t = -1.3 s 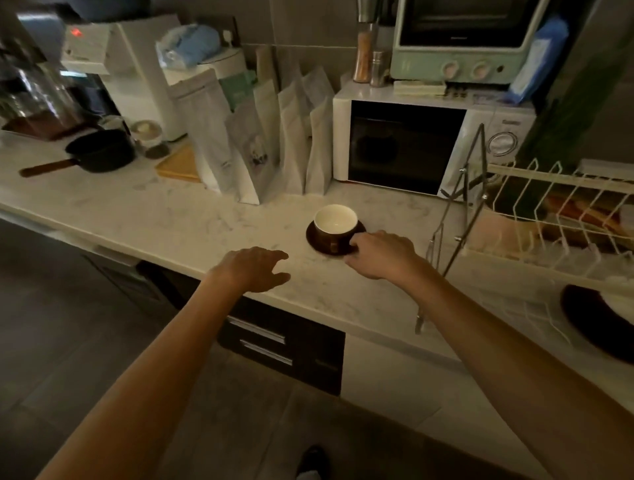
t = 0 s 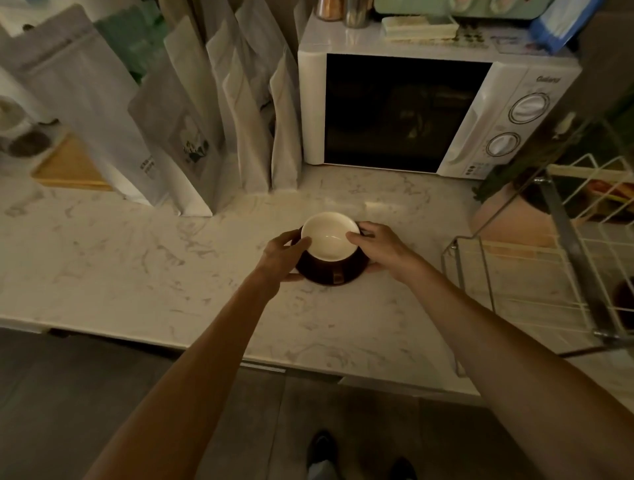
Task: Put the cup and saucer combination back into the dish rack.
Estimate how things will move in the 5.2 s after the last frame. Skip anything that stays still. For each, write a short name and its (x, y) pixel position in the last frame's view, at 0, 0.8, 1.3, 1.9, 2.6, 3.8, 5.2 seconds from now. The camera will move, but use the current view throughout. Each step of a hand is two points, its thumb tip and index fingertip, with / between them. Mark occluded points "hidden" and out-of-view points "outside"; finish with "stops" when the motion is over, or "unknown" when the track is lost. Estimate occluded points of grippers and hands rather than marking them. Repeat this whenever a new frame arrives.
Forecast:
brown and white cup with saucer: (331, 249) (331, 282) (355, 346) (414, 434) outside (566, 329) (588, 335)
left hand: (309, 239)/(302, 232) (305, 271)/(301, 259) (325, 341)/(314, 322) (382, 437)/(358, 401) outside/(490, 439) (543, 305)/(525, 293) (603, 323)/(572, 292)
right hand: (348, 232)/(349, 225) (349, 263)/(347, 252) (374, 320)/(366, 306) (439, 404)/(422, 377) (584, 465)/(559, 425) (599, 316)/(586, 298) outside

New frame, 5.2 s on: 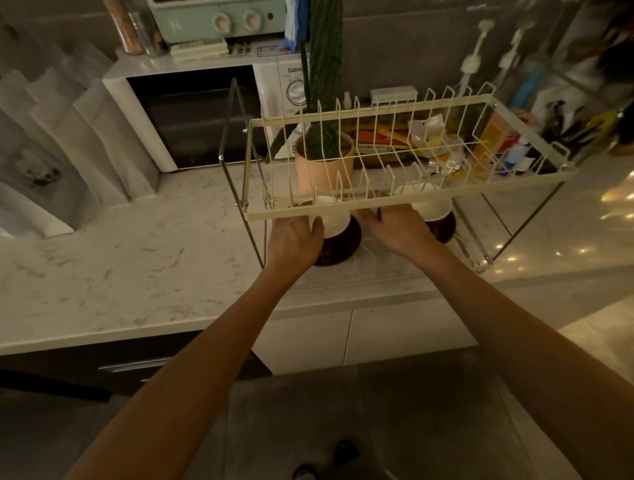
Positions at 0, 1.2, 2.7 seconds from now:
left hand: (318, 215)/(309, 203) (410, 211)/(390, 212) (405, 227)/(393, 222)
right hand: (359, 205)/(364, 207) (442, 204)/(442, 201) (444, 204)/(450, 203)

